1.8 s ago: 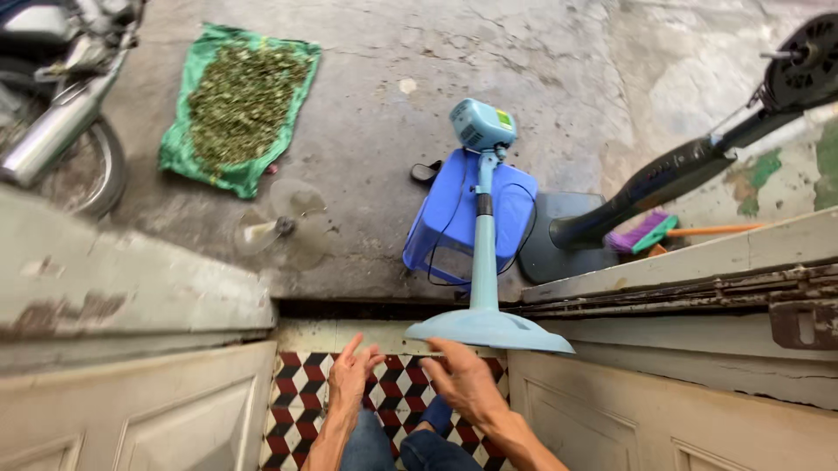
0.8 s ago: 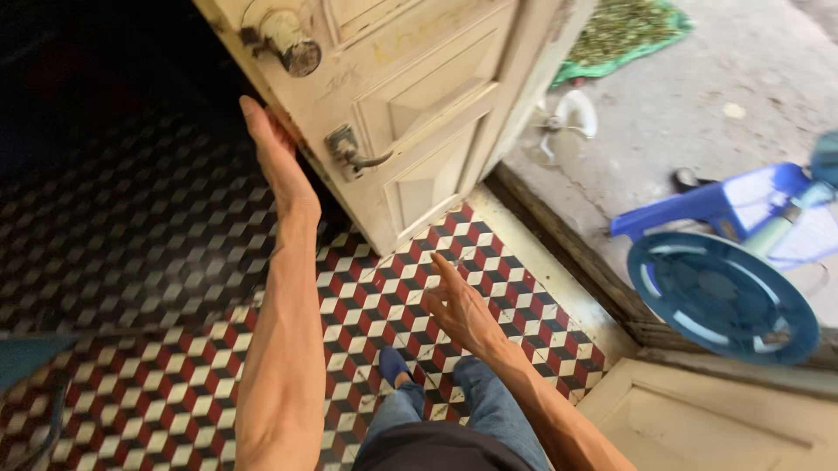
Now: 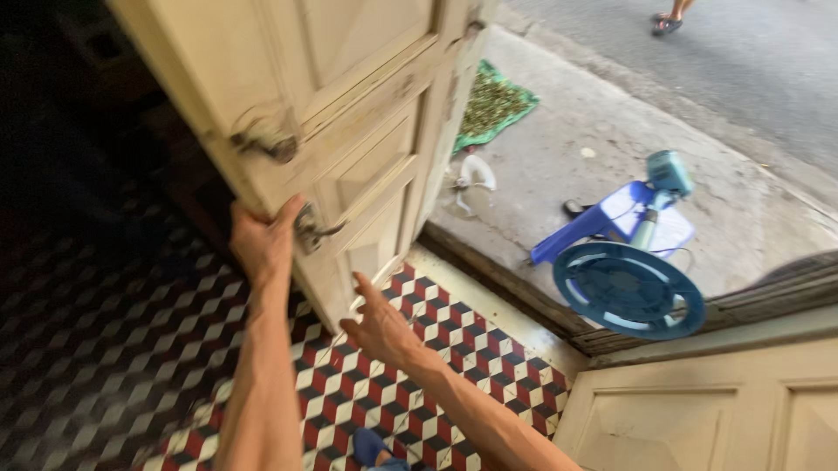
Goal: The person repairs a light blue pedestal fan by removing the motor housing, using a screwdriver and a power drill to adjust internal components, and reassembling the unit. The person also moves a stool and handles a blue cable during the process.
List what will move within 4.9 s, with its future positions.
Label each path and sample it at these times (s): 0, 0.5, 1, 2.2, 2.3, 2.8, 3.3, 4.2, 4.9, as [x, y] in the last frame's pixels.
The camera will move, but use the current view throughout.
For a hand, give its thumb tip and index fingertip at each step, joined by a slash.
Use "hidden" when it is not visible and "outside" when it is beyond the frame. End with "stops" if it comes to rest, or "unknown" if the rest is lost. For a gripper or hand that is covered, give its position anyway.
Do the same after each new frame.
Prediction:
cream panelled wooden door: [354, 118] [476, 212] stops
small wooden stool with black padded seat: hidden [336, 180] [336, 180] [336, 180] [337, 179] [328, 172] [367, 273] [354, 308] [356, 317]
coiled blue hose with metal nozzle: hidden [333, 239] [333, 239] [333, 239] [333, 239] [333, 239] [333, 239] [348, 240] [349, 225]
left hand: [302, 195]/[267, 198] outside outside [345, 299]/[344, 303] [333, 272]/[334, 275] [339, 185]/[306, 172] [355, 273]/[341, 290] [361, 322]/[346, 325] [364, 328]/[351, 335]
right hand: [342, 327]/[359, 274] [386, 372]/[395, 348] [358, 382]/[363, 372] [356, 197]/[362, 210] [355, 196]/[347, 206] [360, 184]/[347, 190] [386, 263]/[388, 275] [358, 218]/[350, 202] [353, 210]/[359, 208]

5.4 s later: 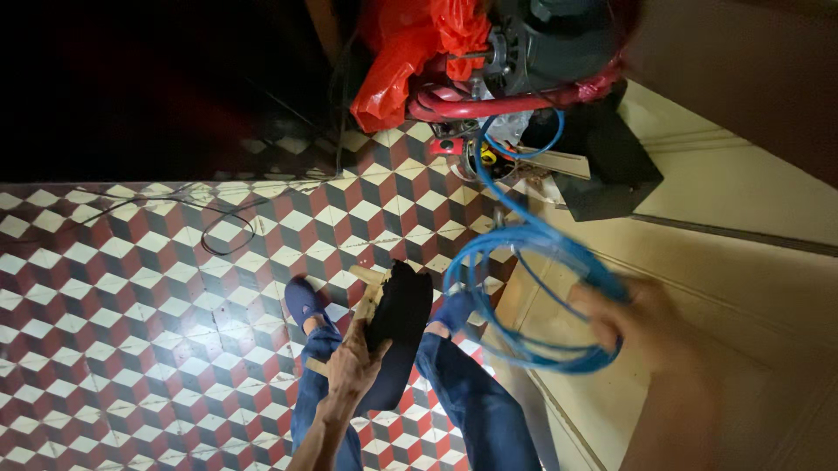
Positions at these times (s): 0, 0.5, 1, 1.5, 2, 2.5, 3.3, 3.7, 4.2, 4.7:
small wooden stool with black padded seat: [389, 335] [392, 318] [430, 284] [591, 111] [543, 66] [524, 55] [496, 0] [483, 44] outside outside
coiled blue hose with metal nozzle: [534, 296] [537, 419] [555, 455] [535, 424] [511, 409] [546, 390] [506, 369] [517, 357] [519, 348] [511, 348]
left hand: [386, 341]/[365, 319] [387, 328]/[369, 302] [407, 319]/[378, 269] [590, 129]/[601, 36] [512, 66]/outside [495, 56]/outside outside [538, 88]/outside [519, 2]/outside outside
right hand: [578, 295]/[591, 322] outside [552, 446]/[550, 457] [538, 428]/[525, 419] [508, 419]/[503, 426] [519, 400]/[537, 440] [491, 390]/[491, 411] [502, 373]/[499, 397] [507, 365]/[507, 388] [495, 375]/[504, 397]

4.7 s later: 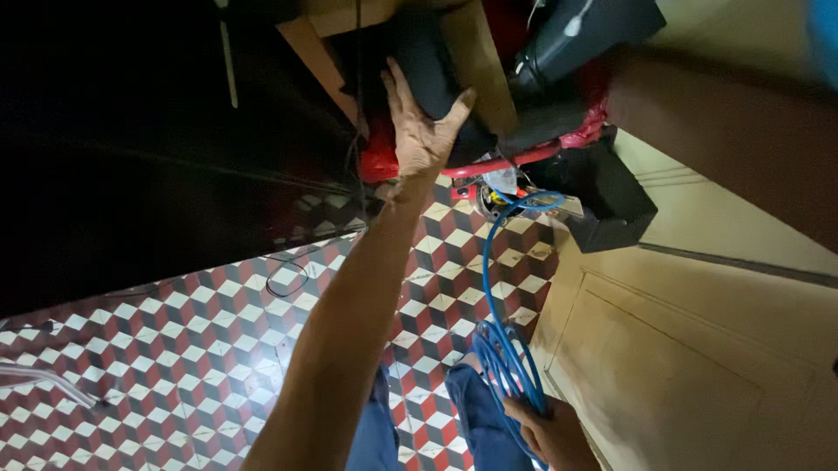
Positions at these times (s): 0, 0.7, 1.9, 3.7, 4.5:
small wooden stool with black padded seat: [443, 81] [419, 101] [408, 120] stops
coiled blue hose with metal nozzle: [508, 379] [507, 379] [567, 362] [558, 406] outside
left hand: [476, 96]/[388, 57] [436, 110]/[372, 89] [475, 189]/[474, 184] [482, 399]/[487, 350] outside
right hand: [509, 406]/[520, 427] [510, 396]/[519, 418] [581, 392]/[581, 402] [587, 416]/[576, 441] outside

